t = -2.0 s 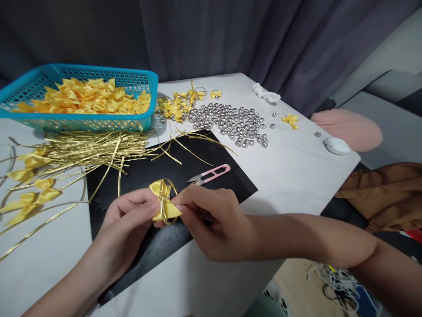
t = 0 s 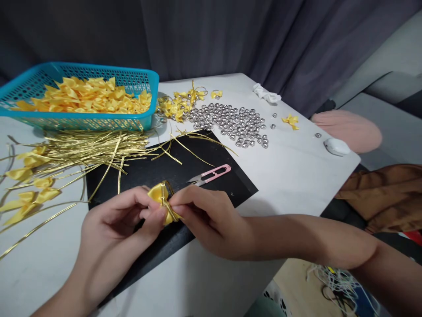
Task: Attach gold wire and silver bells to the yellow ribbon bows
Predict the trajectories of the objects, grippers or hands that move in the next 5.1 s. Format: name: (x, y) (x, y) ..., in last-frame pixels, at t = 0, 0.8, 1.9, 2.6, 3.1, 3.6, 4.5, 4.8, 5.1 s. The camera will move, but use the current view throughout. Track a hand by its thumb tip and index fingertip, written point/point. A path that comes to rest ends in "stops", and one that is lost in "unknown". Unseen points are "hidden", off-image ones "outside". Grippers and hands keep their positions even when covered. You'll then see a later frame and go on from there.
yellow ribbon bow with gold loop and bell: (163, 203) (157, 204) (154, 193) (162, 207) stops
sewing needle with yellow thread: hidden (173, 207) (220, 137) (172, 203) (172, 204) hidden hidden hidden hidden
left hand: (167, 211)/(160, 216) (152, 210)/(150, 219) (154, 195)/(159, 195) (163, 206)/(171, 213) (162, 207)/(176, 201) (168, 208)/(168, 215) (162, 206)/(165, 219) (162, 207)/(163, 219) (161, 204)/(165, 214)
right hand: (179, 208)/(173, 217) (192, 214)/(179, 220) (223, 131)/(226, 135) (181, 209)/(178, 219) (181, 211)/(176, 218) (185, 217)/(172, 222) (188, 214)/(172, 218) (187, 216)/(170, 218) (187, 217)/(165, 218)

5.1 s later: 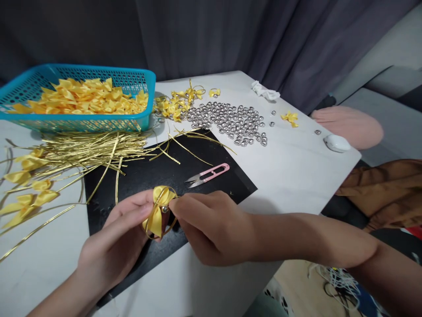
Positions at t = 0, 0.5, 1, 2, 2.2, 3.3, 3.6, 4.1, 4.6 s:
yellow ribbon bow with gold loop and bell: (158, 209) (158, 209) (159, 209) (159, 209) (159, 209) (159, 209) (159, 209) (164, 199) (166, 200)
left hand: (158, 205)/(162, 214) (157, 206)/(162, 208) (164, 211)/(161, 225) (162, 210)/(162, 225) (159, 209)/(163, 224) (161, 211)/(167, 202) (159, 209)/(163, 209) (163, 205)/(161, 211) (161, 201)/(164, 212)

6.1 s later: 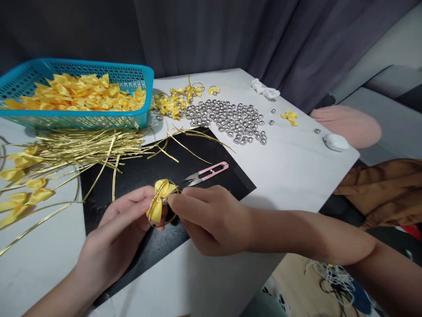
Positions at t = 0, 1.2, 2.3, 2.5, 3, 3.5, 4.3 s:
yellow ribbon bow with gold loop and bell: (160, 199) (163, 200) (157, 201) (157, 203) (159, 205) (165, 203) (162, 184)
left hand: (156, 198)/(163, 205) (166, 205)/(168, 216) (157, 204)/(164, 196) (156, 209)/(164, 200) (162, 206)/(168, 193) (164, 201)/(165, 226) (164, 190)/(158, 184)
right hand: (186, 212)/(167, 220) (185, 215)/(166, 224) (184, 218)/(152, 216) (186, 218)/(152, 219) (188, 222)/(154, 220) (196, 212)/(169, 212) (186, 195)/(181, 199)

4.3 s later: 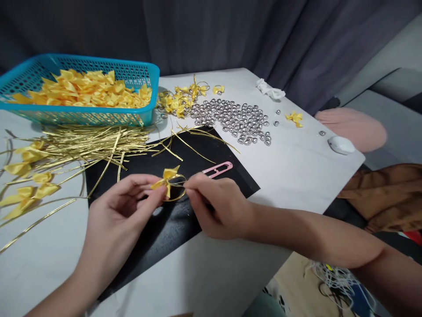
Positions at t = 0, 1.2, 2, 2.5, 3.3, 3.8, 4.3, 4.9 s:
yellow ribbon bow with gold loop and bell: (167, 182) (187, 204) (186, 210) (189, 212) stops
sewing needle with yellow thread: (179, 185) (179, 169) (175, 177) (175, 176) (176, 178) (179, 176) (178, 177) (179, 173)
left hand: (169, 188)/(164, 182) (178, 211)/(186, 204) (179, 207)/(184, 205) (177, 215)/(186, 219) (167, 223)/(186, 213) (180, 208)/(183, 203) (179, 212)/(187, 214) (183, 210)/(185, 212)
right hand: (191, 194)/(186, 198) (184, 176)/(186, 178) (182, 180)/(182, 185) (182, 180)/(184, 184) (182, 181)/(184, 186) (185, 179)/(187, 183) (185, 180)/(186, 186) (186, 176)/(187, 182)

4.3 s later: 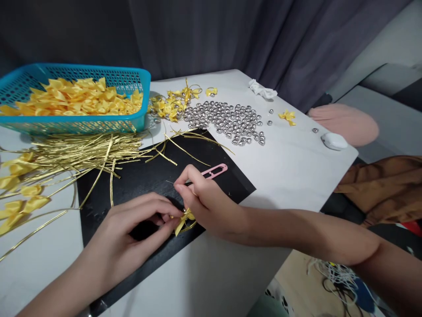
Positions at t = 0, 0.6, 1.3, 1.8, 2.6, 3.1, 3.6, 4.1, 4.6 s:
yellow ribbon bow with gold loop and bell: (185, 218) (185, 217) (176, 207) (176, 205) (162, 195) (160, 191) (161, 192) stops
sewing needle with yellow thread: (171, 182) (172, 179) (162, 171) (165, 169) (165, 190) (166, 195) (167, 198) (168, 195) (169, 194)
left hand: (173, 218)/(182, 220) (177, 216)/(180, 219) (171, 208)/(171, 207) (171, 209)/(172, 210) (158, 197)/(155, 196) (156, 194)/(149, 191) (157, 194)/(150, 191) (163, 198)/(155, 190) (156, 194)/(151, 192)
right hand: (178, 185)/(180, 191) (179, 182)/(181, 187) (167, 175)/(169, 177) (169, 173)/(171, 174) (173, 196)/(167, 193) (174, 201)/(168, 201) (175, 203)/(171, 207) (176, 198)/(169, 203) (179, 198)/(174, 200)

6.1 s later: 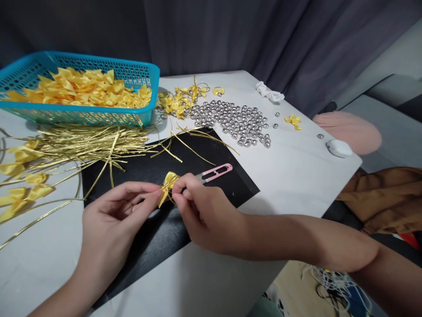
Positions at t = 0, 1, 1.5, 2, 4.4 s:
yellow ribbon bow with gold loop and bell: (168, 187) (170, 188) (164, 183) (163, 179) (158, 176)
left hand: (161, 191)/(158, 191) (165, 200)/(166, 200) (158, 195)/(157, 194) (157, 192)/(159, 193) (153, 187)/(159, 187)
right hand: (178, 197)/(176, 199) (176, 200)/(175, 200) (171, 201)/(172, 204) (166, 177)/(164, 172) unknown

